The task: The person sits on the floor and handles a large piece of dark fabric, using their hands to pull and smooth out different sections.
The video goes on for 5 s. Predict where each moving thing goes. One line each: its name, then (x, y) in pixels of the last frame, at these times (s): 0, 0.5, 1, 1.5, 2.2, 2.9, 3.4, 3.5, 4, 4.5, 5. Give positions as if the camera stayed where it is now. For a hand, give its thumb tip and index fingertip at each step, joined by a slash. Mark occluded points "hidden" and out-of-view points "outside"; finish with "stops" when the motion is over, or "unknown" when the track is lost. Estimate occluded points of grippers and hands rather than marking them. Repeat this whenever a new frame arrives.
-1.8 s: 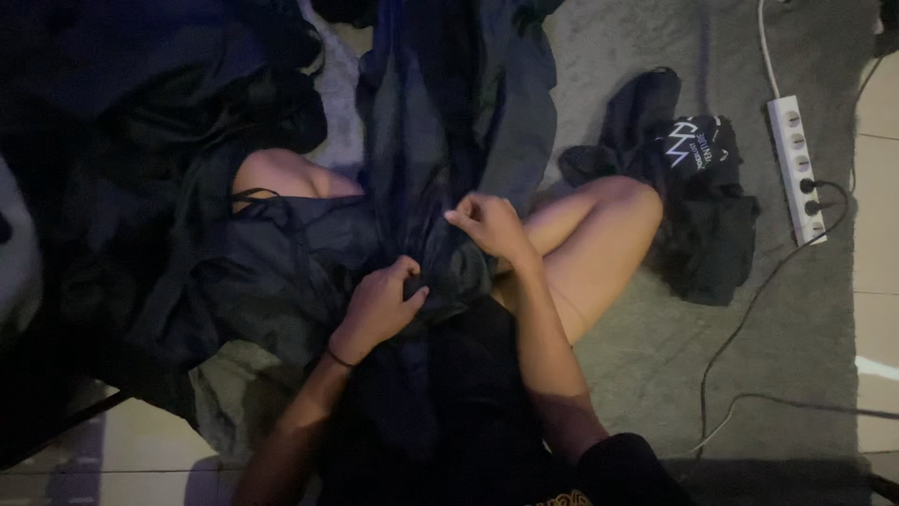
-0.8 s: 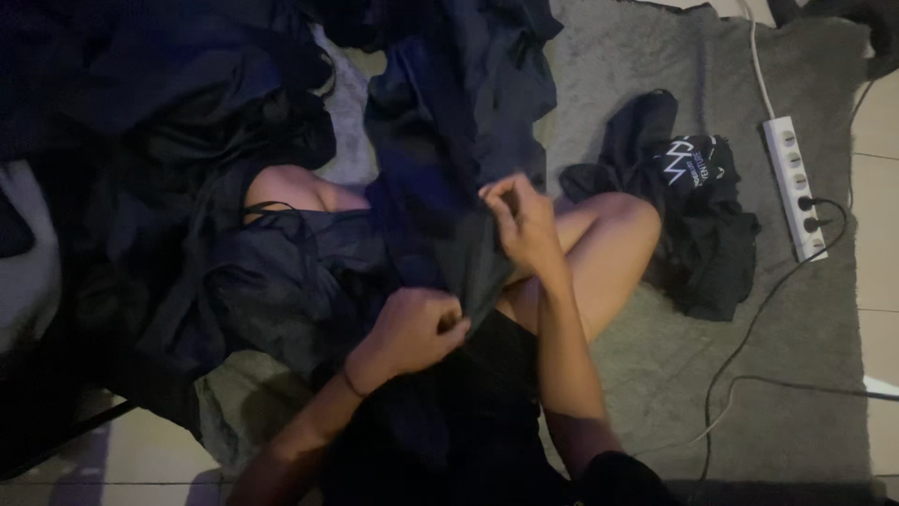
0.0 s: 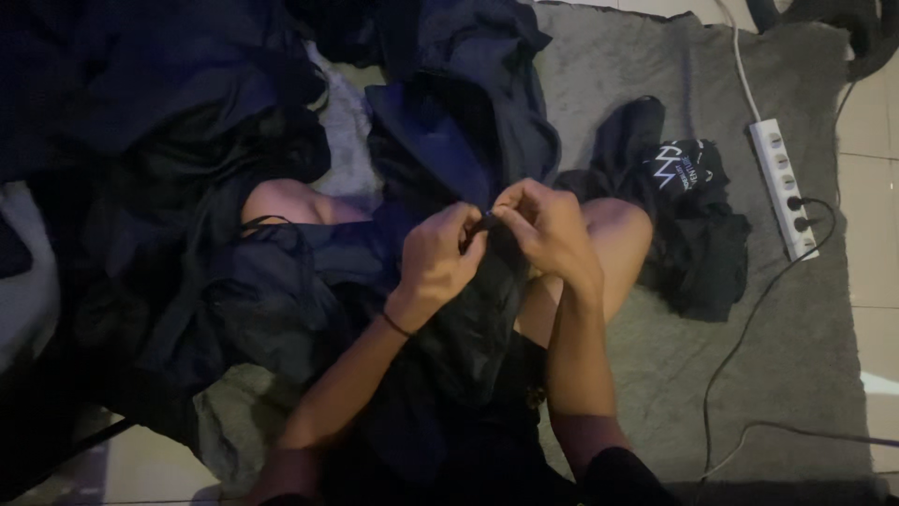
large dark navy fabric piece: (461, 204) (452, 200) (443, 186) (433, 185) (429, 198) (419, 206) (430, 203) (431, 204) (426, 213) (427, 212) (417, 229)
left hand: (486, 244)/(480, 229) (389, 340)/(387, 341) (453, 242)/(442, 217) (459, 229)/(447, 225) (334, 326)/(310, 330) (472, 181)/(467, 179) (450, 155)/(451, 154) (455, 161)/(458, 156) (483, 194)/(478, 183) (487, 216)/(455, 169) (501, 360)/(493, 346)
right hand: (496, 221)/(497, 211) (564, 144)/(569, 147) (459, 234)/(459, 227) (463, 212)/(466, 212) (557, 93)/(557, 90) (509, 138)/(511, 142) (465, 195)/(478, 193) (476, 190)/(484, 201) (508, 173)/(501, 188) (496, 200)/(495, 205) (431, 257)/(438, 189)

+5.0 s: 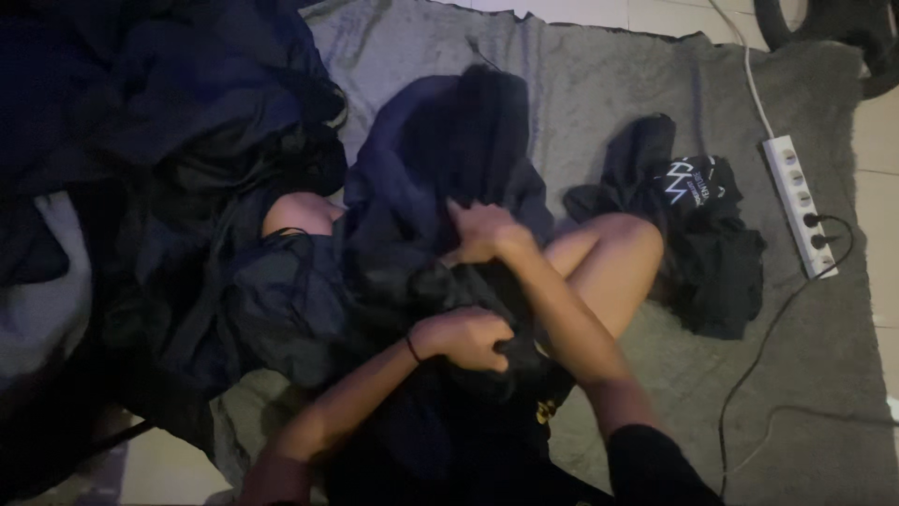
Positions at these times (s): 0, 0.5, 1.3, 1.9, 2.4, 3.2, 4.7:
large dark navy fabric piece: (428, 239) (463, 177) (441, 159) (426, 146) (440, 140) (447, 193) (456, 220)
left hand: (510, 369)/(501, 356) (408, 221)/(382, 191) (367, 253)/(330, 222) (326, 237)/(301, 244) (449, 258)/(425, 251) (416, 241)/(404, 221) (453, 286)/(454, 287)
right hand: (442, 267)/(449, 201) (498, 57)/(509, 63) unknown

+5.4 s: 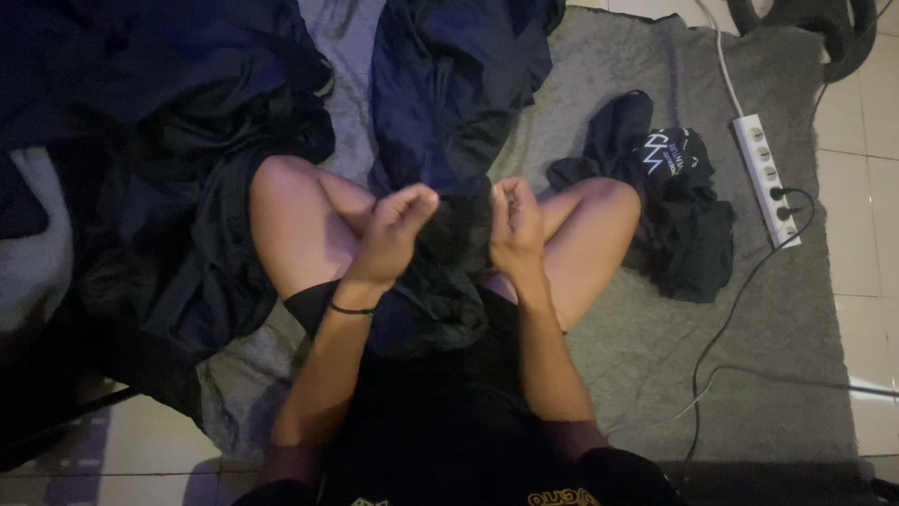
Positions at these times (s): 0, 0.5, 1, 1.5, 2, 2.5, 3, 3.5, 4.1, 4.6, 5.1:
large dark navy fabric piece: (447, 162) (445, 163) (436, 154) (431, 163) (428, 162) (428, 167) stops
left hand: (438, 204)/(441, 227) (423, 196)/(422, 215) (426, 215)/(414, 208) (448, 240)/(435, 252) (448, 241)/(447, 253) (446, 253)/(434, 241) (448, 280)/(460, 268) (428, 235)/(428, 252) (441, 236)/(439, 258) (449, 249)/(437, 225) (447, 263)/(447, 243)
right hand: (501, 195)/(495, 203) (484, 214)/(487, 235) (467, 238)/(483, 234) (485, 242)/(480, 231) (456, 251)/(471, 262) (470, 253)/(471, 250) (463, 261)/(462, 246) (445, 285)/(454, 278) (470, 262)/(472, 283) (453, 276)/(474, 276) (471, 237)/(475, 253)

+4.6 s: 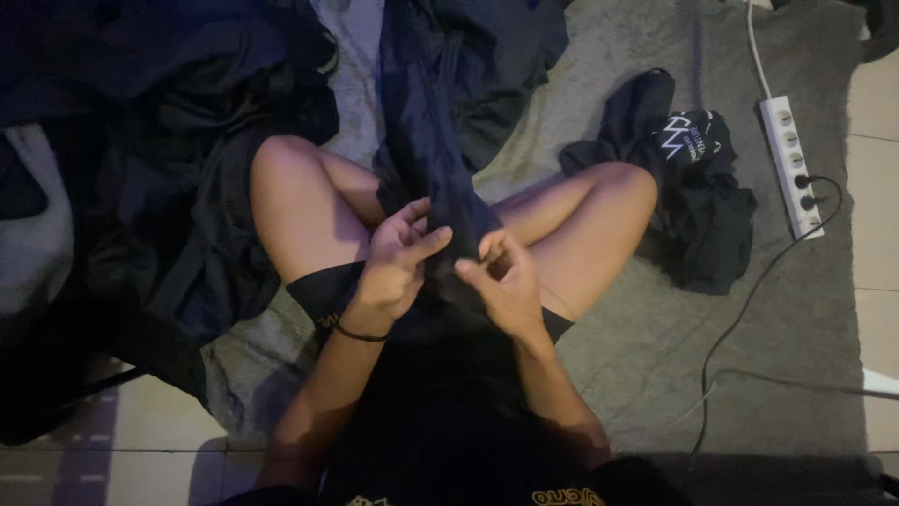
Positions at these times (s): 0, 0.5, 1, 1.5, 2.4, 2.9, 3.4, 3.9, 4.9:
left hand: (454, 239)/(442, 213) (452, 253)/(452, 232) (449, 232)/(449, 245) (433, 224)/(427, 236) (457, 226)/(464, 227) (428, 221)/(428, 213) (457, 240)/(436, 222) (443, 245)/(434, 218) (421, 222)/(411, 204)
right hand: (458, 267)/(480, 267) (478, 226)/(481, 243) (481, 228)/(480, 243) (474, 233)/(488, 244) (473, 227)/(477, 253) (484, 232)/(492, 248) (487, 217)/(474, 235) (478, 223)/(490, 234) (474, 229)/(480, 226)

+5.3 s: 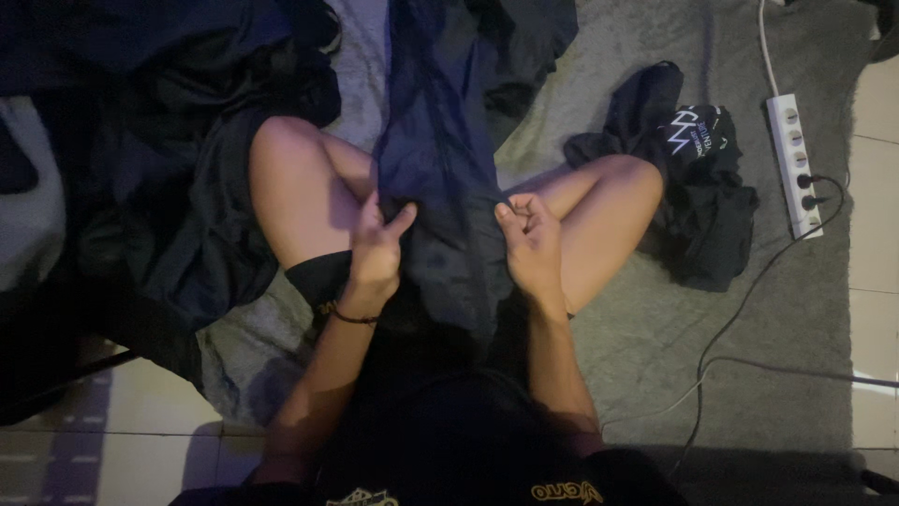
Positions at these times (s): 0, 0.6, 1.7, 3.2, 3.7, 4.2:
left hand: (421, 204)/(405, 176) (417, 194)/(408, 173) (401, 218)/(345, 193) (437, 218)/(443, 230) (482, 320)/(477, 263) (466, 248)/(467, 236)
right hand: (500, 214)/(503, 215) (511, 211)/(513, 213) (494, 227)/(488, 240) (554, 205)/(547, 209) (563, 204)/(557, 206) (534, 209)/(541, 200)

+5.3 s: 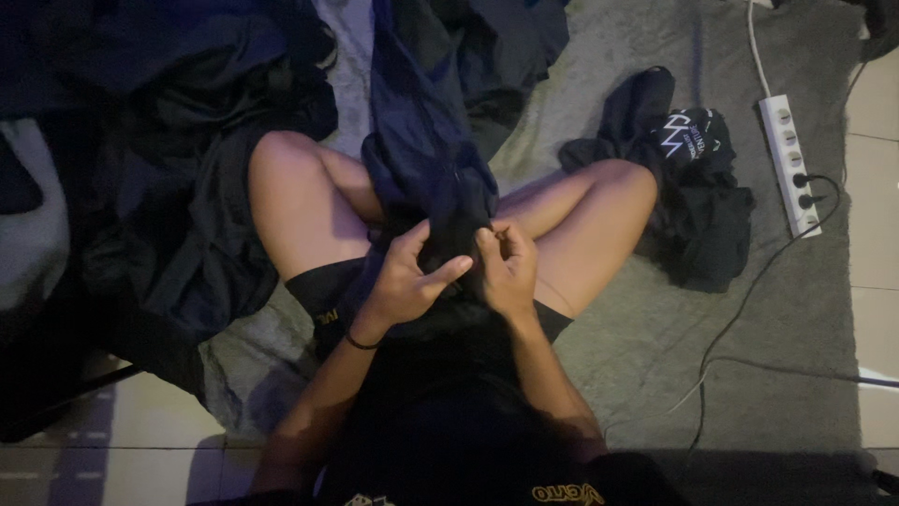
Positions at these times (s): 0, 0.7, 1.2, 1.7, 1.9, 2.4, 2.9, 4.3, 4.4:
left hand: (474, 263)/(472, 237) (438, 248)/(451, 260) (457, 250)/(454, 216) (425, 230)/(412, 204) (394, 202)/(393, 192) (410, 194)/(428, 201) (388, 195)/(420, 194) (419, 251)/(424, 247) (421, 251)/(421, 242)
right hand: (485, 237)/(482, 242) (489, 233)/(482, 248) (473, 253)/(479, 266) (417, 328)/(430, 325) (408, 343)/(425, 333) (455, 246)/(460, 272) (480, 234)/(490, 252) (509, 228)/(504, 230) (512, 227)/(508, 229)

